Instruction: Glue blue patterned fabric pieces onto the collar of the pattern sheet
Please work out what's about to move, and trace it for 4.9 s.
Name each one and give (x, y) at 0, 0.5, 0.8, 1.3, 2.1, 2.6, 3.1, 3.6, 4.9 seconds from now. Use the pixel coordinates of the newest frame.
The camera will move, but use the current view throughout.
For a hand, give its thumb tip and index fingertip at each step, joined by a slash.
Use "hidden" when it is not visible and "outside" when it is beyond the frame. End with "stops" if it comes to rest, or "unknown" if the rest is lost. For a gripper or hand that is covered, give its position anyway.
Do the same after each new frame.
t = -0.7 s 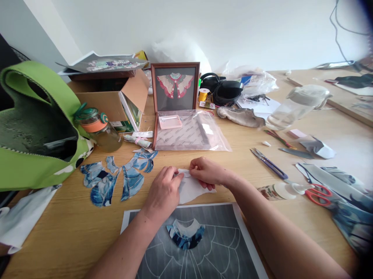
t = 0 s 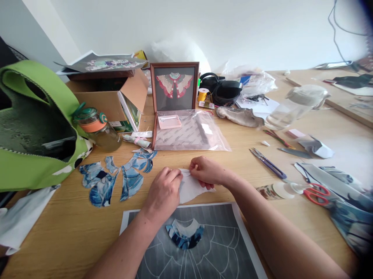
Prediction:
right hand: (194, 176)/(192, 175) (195, 177)/(192, 175) (196, 177)/(192, 176) (195, 174)/(194, 175) (194, 176)/(194, 176) (194, 176)/(193, 175) (194, 171)/(194, 171) (193, 167)/(196, 168) (189, 172)/(195, 172)

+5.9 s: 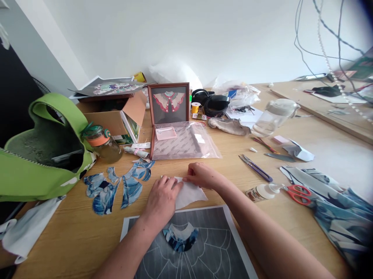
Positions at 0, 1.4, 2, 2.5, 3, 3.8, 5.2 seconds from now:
white fabric piece: (189, 193) (178, 185) (172, 187) (175, 190) (176, 188) (171, 183) (171, 184)
left hand: (172, 191)/(183, 184) (157, 170)/(165, 164) (162, 177)/(166, 174) (171, 179)/(167, 177) (166, 173)/(170, 173) (172, 181)/(168, 167) (164, 169)/(169, 180)
right hand: (186, 179)/(191, 179) (180, 178)/(185, 175) (177, 184)/(182, 179) (172, 188)/(174, 173) (173, 185)/(174, 172) (176, 179)/(175, 165) (175, 174)/(175, 163)

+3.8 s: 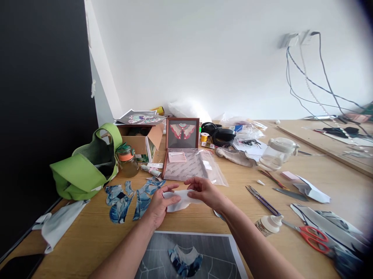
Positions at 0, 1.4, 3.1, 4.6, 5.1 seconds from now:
white fabric piece: (181, 200) (180, 200) (182, 210) hidden hidden
left hand: (182, 197)/(178, 186) (176, 186)/(178, 197) (187, 203)/(185, 196) unknown
right hand: (185, 196)/(185, 185) (185, 191)/(185, 183) (182, 191)/(185, 183) (247, 200)/(251, 192) (316, 240)/(303, 234)

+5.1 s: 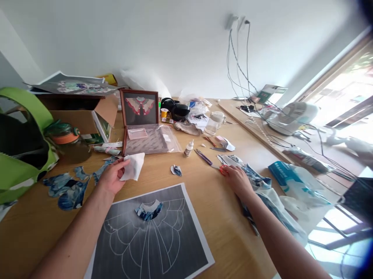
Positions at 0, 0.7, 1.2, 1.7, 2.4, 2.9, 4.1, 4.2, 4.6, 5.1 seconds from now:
white fabric piece: hidden (123, 159) hidden hidden (143, 148) (146, 150) stops
red-handled scissors: (222, 170) (231, 166) (194, 161) (157, 148) (163, 143) (174, 138) (165, 152) stops
right hand: (225, 171)/(220, 170) (232, 168)/(230, 166) (191, 165)/(192, 161) (154, 156)/(152, 156) (160, 147)/(155, 148) (174, 138)/(165, 138) (157, 152)/(164, 145) (158, 152)/(166, 144) stops

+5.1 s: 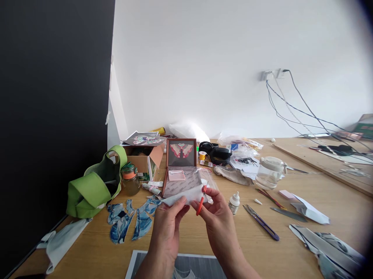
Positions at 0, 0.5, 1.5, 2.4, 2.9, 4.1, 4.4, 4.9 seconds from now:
white fabric piece: (184, 196) (180, 197) (166, 190) (170, 191) stops
red-handled scissors: (202, 201) (202, 198) (186, 214) stops
left hand: (187, 196)/(185, 192) (185, 195)/(181, 191) (176, 192)/(169, 190) (180, 195)/(175, 193) stops
right hand: (193, 200)/(203, 191) (194, 199)/(202, 191) (179, 226)/(186, 227) (181, 214)/(182, 222) (181, 214)/(184, 221) (178, 215)/(185, 221) stops

